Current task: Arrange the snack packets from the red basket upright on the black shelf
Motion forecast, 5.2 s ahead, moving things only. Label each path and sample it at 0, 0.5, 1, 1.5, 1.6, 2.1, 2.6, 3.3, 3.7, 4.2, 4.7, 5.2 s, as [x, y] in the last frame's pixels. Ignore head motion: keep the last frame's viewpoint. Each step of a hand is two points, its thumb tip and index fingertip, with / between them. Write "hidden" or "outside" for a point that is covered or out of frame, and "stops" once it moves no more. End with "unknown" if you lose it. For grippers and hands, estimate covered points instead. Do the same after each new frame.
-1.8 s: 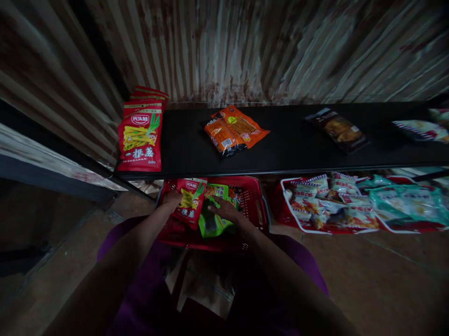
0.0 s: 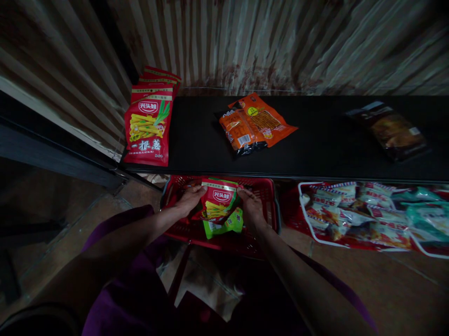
red snack packet with yellow sticks pictured: [218, 202] [226, 203] [227, 183] [226, 155] [225, 153] [209, 145] [208, 148] [216, 141] [224, 137] [223, 138] [227, 135] [200, 144]
right hand: [237, 188]/[239, 191] [247, 189]/[248, 191] [243, 196]/[238, 184] [238, 171]/[238, 164] [238, 169]/[237, 163] [236, 176]/[236, 169] [224, 187]/[226, 171] [223, 187]/[229, 174] [229, 181]/[236, 170] [232, 182]/[236, 170] [244, 179]/[245, 166] [221, 204]/[211, 189]

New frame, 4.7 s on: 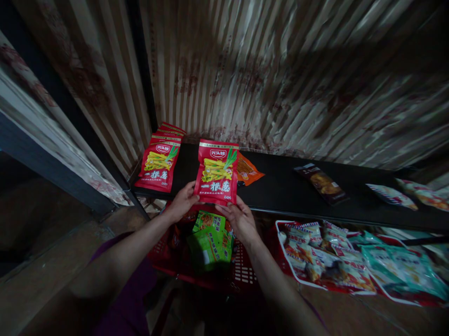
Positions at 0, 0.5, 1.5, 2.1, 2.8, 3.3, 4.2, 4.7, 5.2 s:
red snack packet with yellow sticks pictured: [217, 173] [201, 176] [204, 190] [216, 184] [221, 184] [228, 189] [237, 207] [231, 197] [235, 188]
left hand: [204, 196]/[202, 183] [200, 188]/[204, 177] [182, 169]/[187, 169] [197, 186]/[199, 189] [204, 201]/[200, 207] [208, 206]/[201, 214] [211, 219]/[205, 227] [211, 214]/[207, 223] [221, 215]/[229, 211]
right hand: [227, 202]/[228, 194] [212, 221]/[206, 205] [223, 210]/[219, 207] [228, 207]/[226, 204] [238, 201]/[238, 197] [246, 199]/[246, 198] [263, 195]/[259, 198] [246, 198]/[257, 185] [238, 204]/[242, 186]

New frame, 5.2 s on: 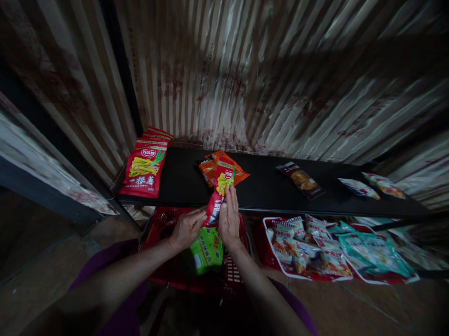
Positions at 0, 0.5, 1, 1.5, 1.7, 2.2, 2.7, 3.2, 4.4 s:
red snack packet with yellow sticks pictured: [220, 190] [226, 195] [228, 199] [222, 194] [212, 185] [200, 180] [165, 169] [137, 165] [143, 173]
left hand: [207, 219]/[215, 214] [220, 238]/[229, 216] [205, 214]/[206, 199] [202, 206]/[202, 211] [194, 198]/[196, 202] [181, 195]/[185, 197] [145, 185]/[147, 179] [128, 183]/[124, 167] [142, 185]/[134, 170]
right hand: [223, 205]/[226, 188] [225, 220]/[230, 200] [249, 201]/[237, 195] [243, 199]/[231, 195] [232, 199]/[226, 196] [207, 205]/[209, 199] [167, 194]/[172, 190] [136, 188]/[142, 184] [162, 144]/[164, 150]

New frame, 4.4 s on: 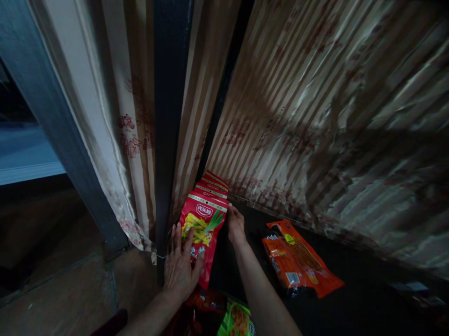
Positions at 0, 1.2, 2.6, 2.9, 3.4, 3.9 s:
red snack packet with yellow sticks pictured: [199, 233] [201, 231] [203, 227] [203, 222] [202, 229] [202, 229]
left hand: [196, 252]/[192, 229] [198, 247]/[194, 225] [199, 236]/[193, 217] [196, 235]/[194, 218] [194, 236]/[195, 218] [199, 238]/[198, 218]
right hand: [228, 205]/[225, 209] [231, 195]/[226, 197] [229, 204]/[234, 198] [206, 227]/[211, 212] [194, 200]/[196, 189] [195, 186]/[202, 181]

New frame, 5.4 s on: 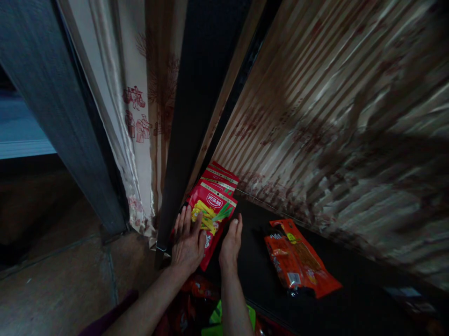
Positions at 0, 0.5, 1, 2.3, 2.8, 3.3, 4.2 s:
left hand: [201, 231]/[202, 212] [201, 229]/[198, 211] [203, 231]/[198, 211] [203, 232]/[203, 214] [203, 232]/[203, 213] [206, 234]/[205, 215] [259, 320]/[286, 316]
right hand: [237, 221]/[241, 214] [226, 217]/[229, 212] [229, 214]/[230, 208] unknown

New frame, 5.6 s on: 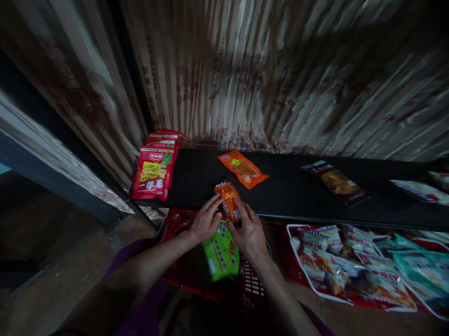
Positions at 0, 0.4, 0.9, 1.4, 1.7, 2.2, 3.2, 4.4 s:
small orange and black snack packet: [229, 200] [227, 199] [218, 200] [211, 202] [206, 204] [201, 209] [216, 226] [218, 198]
left hand: [219, 214]/[224, 199] [219, 216]/[223, 196] [213, 212]/[216, 193] [194, 185]/[192, 181] [191, 182]/[191, 184] [197, 185]/[195, 188] [213, 209]/[216, 207] [208, 216]/[212, 205]
right hand: [230, 218]/[235, 199] [233, 212]/[237, 199] [230, 207]/[229, 205] [226, 212]/[218, 209] [220, 214]/[214, 210] [219, 205]/[217, 202] [234, 196]/[241, 209] [245, 193]/[240, 195]

